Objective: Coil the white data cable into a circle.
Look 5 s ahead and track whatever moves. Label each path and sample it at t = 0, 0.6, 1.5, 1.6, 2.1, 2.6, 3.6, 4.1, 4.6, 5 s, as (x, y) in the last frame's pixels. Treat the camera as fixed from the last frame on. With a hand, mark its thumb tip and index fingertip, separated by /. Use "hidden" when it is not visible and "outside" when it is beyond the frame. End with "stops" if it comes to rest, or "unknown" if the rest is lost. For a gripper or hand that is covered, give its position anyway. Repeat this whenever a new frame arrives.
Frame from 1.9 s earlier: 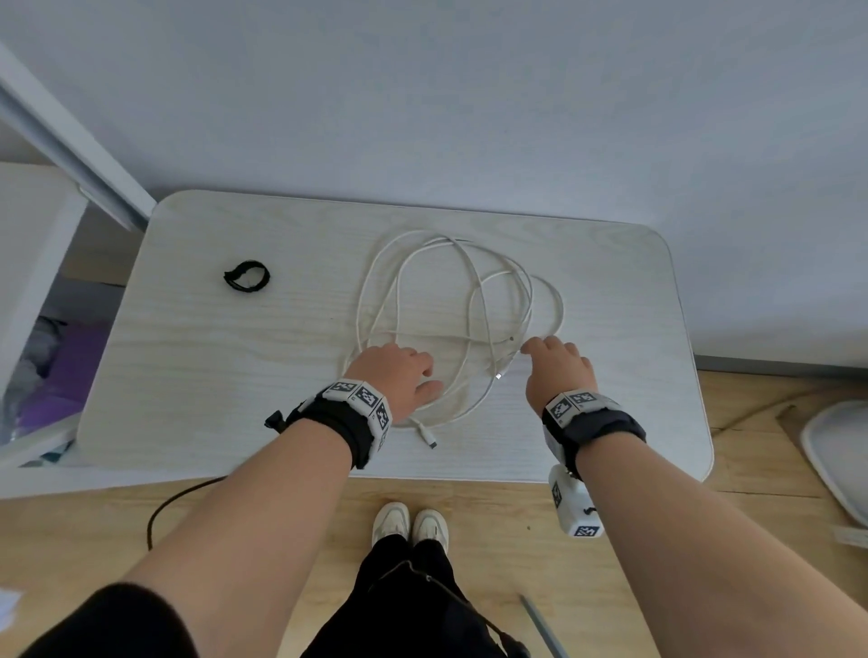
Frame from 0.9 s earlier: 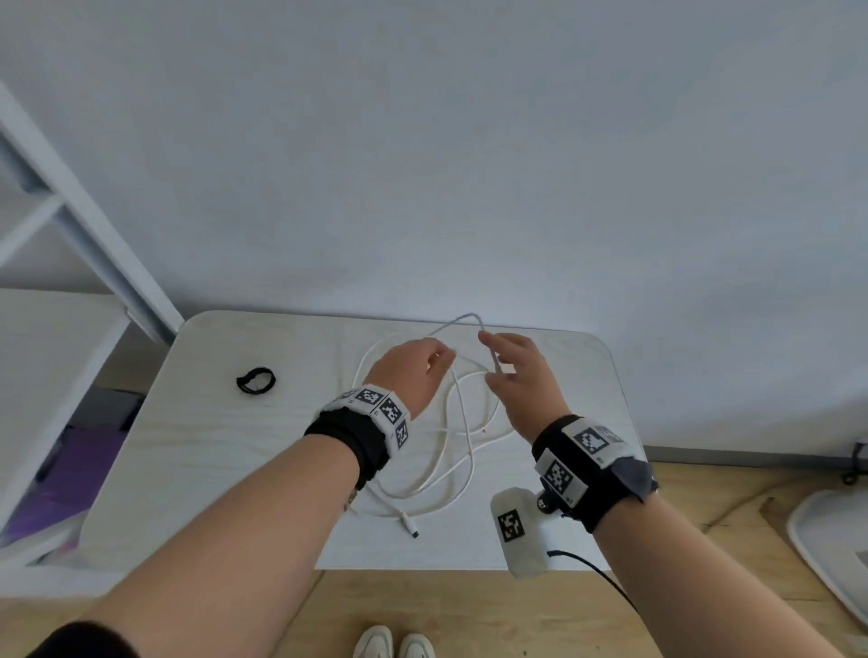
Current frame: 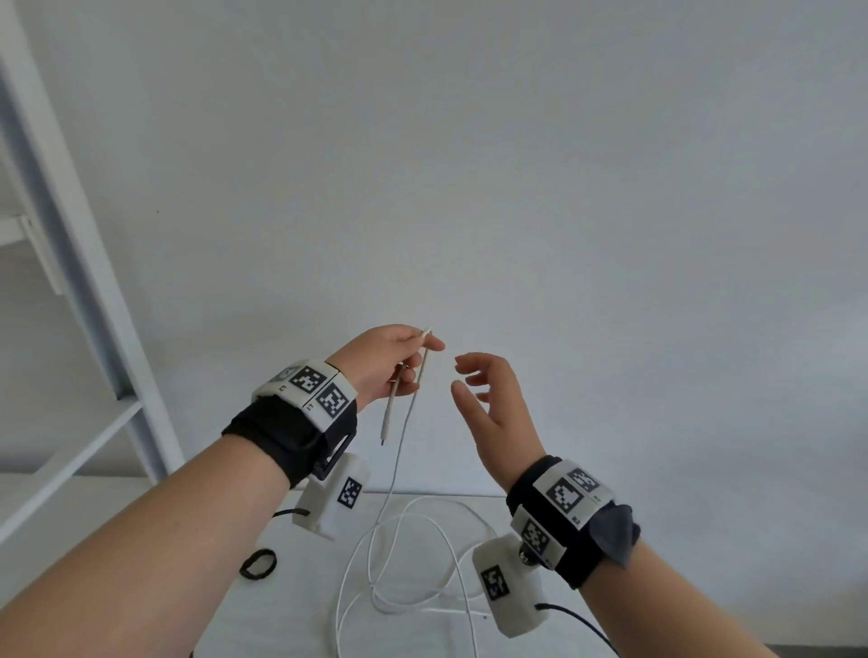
white data cable: (400, 509) (386, 484) (411, 526) (425, 551) (430, 530) (439, 536) (467, 381) (370, 461) (454, 496) (410, 410)
left hand: (423, 336)/(443, 349) (367, 231)/(384, 266) (359, 303)/(381, 307) (374, 329)/(391, 338) (393, 347)/(403, 375) (389, 364)/(400, 402) (265, 286)/(270, 304) (331, 309)/(347, 332) (376, 354)/(378, 385) (378, 355)/(389, 402)
right hand: (453, 387)/(455, 361) (408, 443)/(397, 437) (407, 457)/(398, 472) (394, 455)/(385, 472) (388, 412)/(386, 432) (403, 375)/(412, 395) (489, 408)/(463, 421) (404, 448)/(383, 454) (426, 361)/(404, 373) (422, 335)/(437, 344)

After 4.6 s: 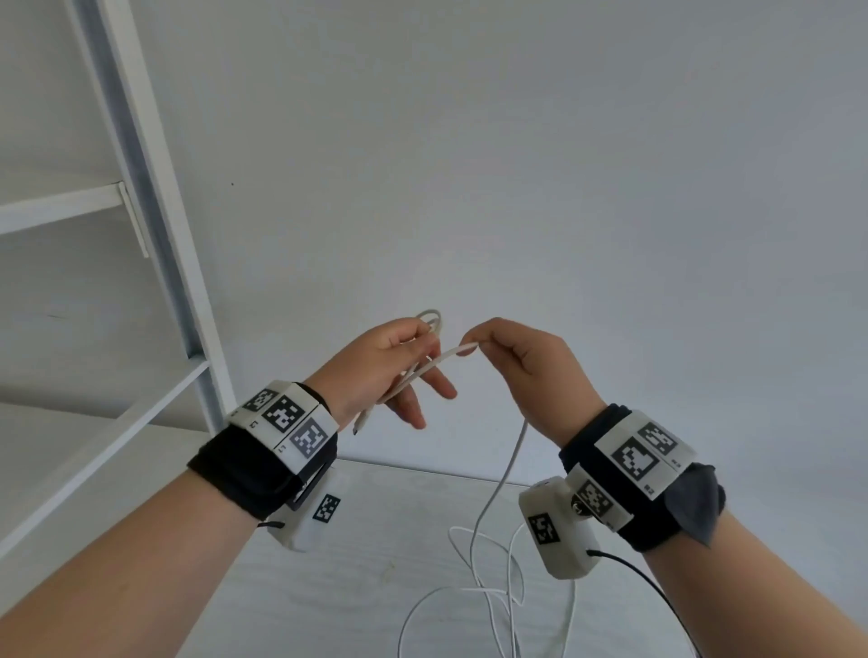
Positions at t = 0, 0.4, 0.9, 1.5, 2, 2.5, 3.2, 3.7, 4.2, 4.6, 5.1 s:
white data cable: (505, 475) (465, 388) (416, 299) (410, 398) (431, 398) (444, 430) (439, 369) (411, 332) (401, 365) (438, 406) (462, 421)
left hand: (436, 330)/(436, 360) (439, 331)/(447, 377) (318, 200)/(337, 233) (410, 307)/(419, 323) (453, 355)/(454, 374) (454, 370)/(471, 412) (381, 292)/(375, 337) (332, 251)/(349, 286) (407, 325)/(422, 341) (466, 372)/(469, 394) (473, 392)/(467, 429)
right hand: (484, 341)/(462, 351) (482, 314)/(496, 325) (485, 411)/(480, 439) (447, 409)/(446, 415) (442, 386)/(438, 401) (446, 393)/(495, 380) (527, 395)/(531, 420) (545, 421)/(538, 440) (477, 450)/(469, 468) (454, 466)/(453, 484) (466, 413)/(463, 432)

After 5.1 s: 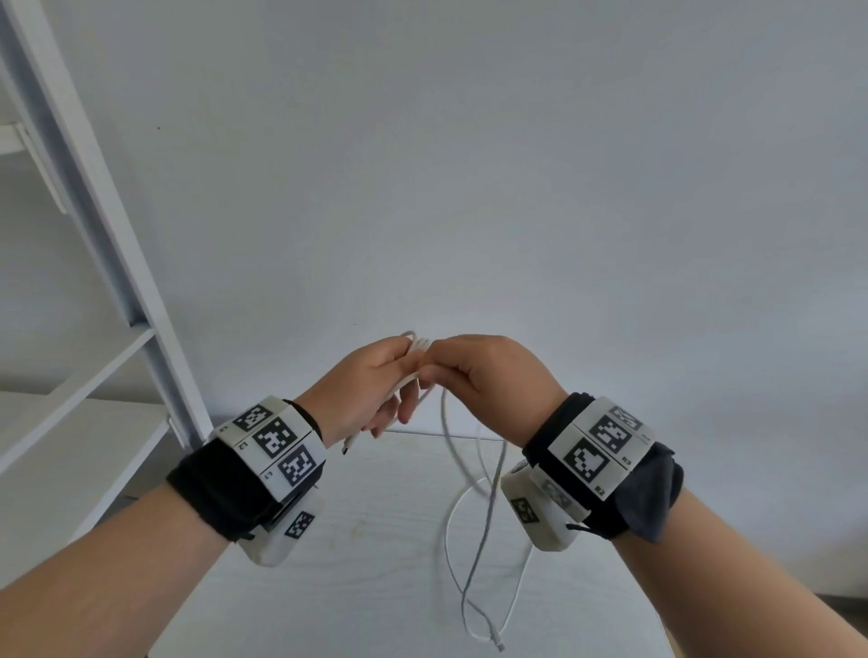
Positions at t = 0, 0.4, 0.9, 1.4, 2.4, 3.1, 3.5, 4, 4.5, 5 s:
white data cable: (418, 373) (432, 397) (422, 382) (367, 286) (354, 355) (400, 383) (401, 382) (330, 279) (335, 320) (380, 367)
left hand: (428, 344)/(423, 382) (431, 341)/(421, 383) (382, 306)/(355, 350) (287, 217)/(304, 251) (372, 295)/(388, 313) (409, 335)/(423, 391) (368, 299)/(360, 352) (266, 196)/(279, 232) (328, 263)/(339, 294) (408, 324)/(417, 352)
right hand: (421, 365)/(419, 384) (424, 355)/(462, 370) (467, 325)/(507, 345) (506, 357)/(500, 377) (410, 400)/(405, 408) (415, 358)/(464, 350) (464, 332)/(496, 365) (497, 387)/(499, 413) (439, 425)/(447, 428) (396, 399)/(401, 399)

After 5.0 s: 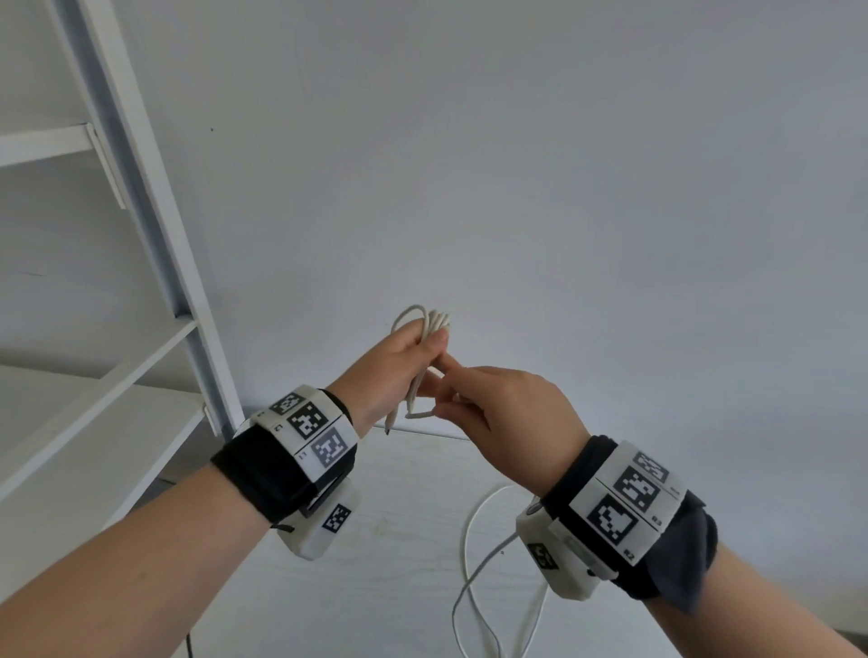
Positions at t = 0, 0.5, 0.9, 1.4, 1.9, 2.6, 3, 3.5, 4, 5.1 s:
white data cable: (418, 369) (435, 391) (454, 433) (380, 282) (377, 311) (412, 369) (421, 385) (428, 427) (393, 315) (405, 353)
left hand: (447, 328)/(454, 355) (453, 347)/(457, 392) (451, 352)/(437, 408) (320, 200)/(333, 239) (348, 237)/(365, 274) (443, 320)/(450, 355) (440, 336)/(443, 388) (417, 350)/(405, 410) (347, 238)/(366, 276) (433, 326)/(441, 346)
right hand: (433, 401)/(438, 402) (449, 356)/(457, 363) (470, 366)/(516, 362) (533, 368)/(541, 382) (471, 425)/(485, 429) (437, 394)/(426, 396) (433, 379)/(447, 370) (480, 355)/(500, 366) (478, 387)/(472, 412) (433, 401)/(421, 410)

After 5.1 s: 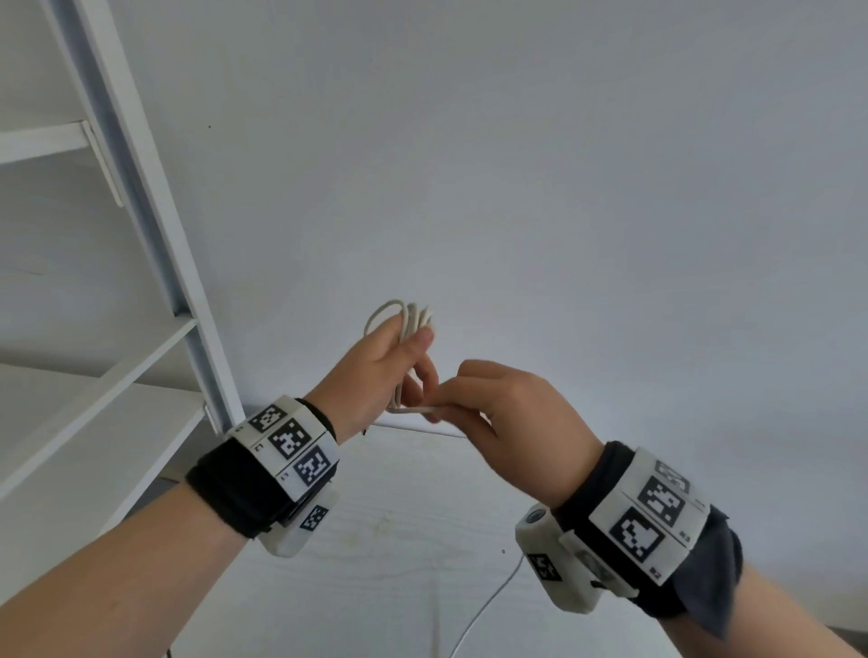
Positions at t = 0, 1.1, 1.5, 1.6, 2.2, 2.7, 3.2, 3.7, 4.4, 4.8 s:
white data cable: (404, 353) (448, 365) (379, 294) (380, 298) (420, 342) (433, 368) (455, 423) (436, 383) (382, 316) (384, 327)
left hand: (432, 325)/(440, 345) (387, 260)/(410, 340) (312, 200)/(350, 266) (320, 208)/(361, 272) (447, 305)/(449, 341) (461, 330)/(442, 394) (475, 371)/(453, 442) (402, 298)/(393, 368) (327, 231)/(354, 290) (371, 263)/(377, 312)
right hand: (433, 401)/(420, 410) (484, 358)/(493, 397) (489, 405)/(466, 418) (473, 421)/(450, 418) (411, 430)/(422, 433) (433, 427)/(435, 414) (465, 408)/(503, 392) (500, 322)/(505, 357) (456, 451)/(433, 438) (441, 518)/(393, 476)

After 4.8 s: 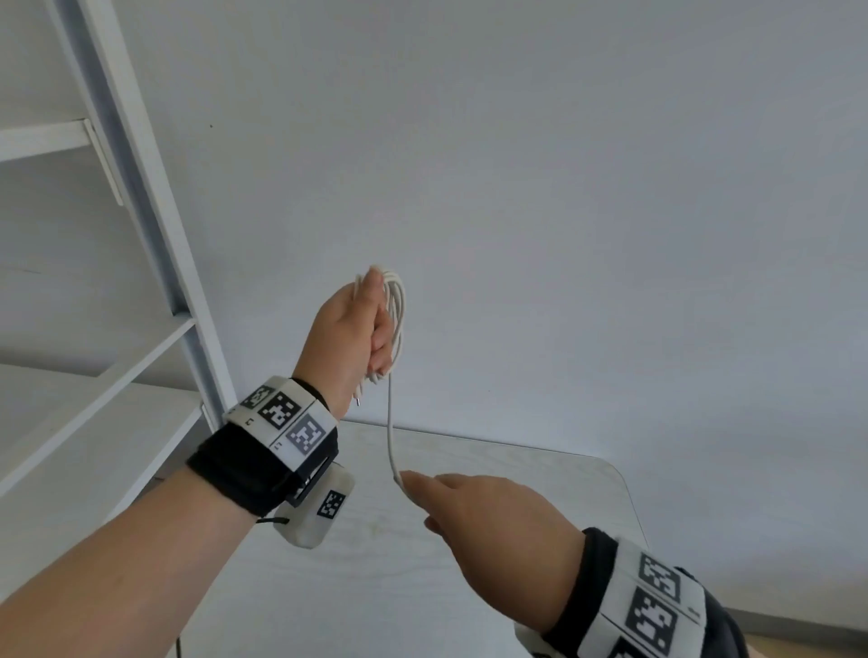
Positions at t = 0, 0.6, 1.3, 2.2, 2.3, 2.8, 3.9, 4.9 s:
white data cable: (388, 326) (452, 385) (463, 444) (447, 439) (445, 436) (438, 441) (410, 463) (340, 539)
left hand: (375, 263)/(380, 311) (436, 325)/(465, 402) (455, 354)/(474, 446) (436, 329)/(428, 402) (436, 327)/(427, 402) (409, 353)/(424, 405) (386, 390)/(419, 422) (341, 456)/(335, 511)
right hand: (443, 513)/(396, 472) (416, 455)/(379, 458) (465, 378)/(467, 380) (504, 376)/(460, 390) (514, 374)/(455, 391) (450, 393)/(451, 395) (417, 409)/(420, 420) (329, 491)/(342, 489)

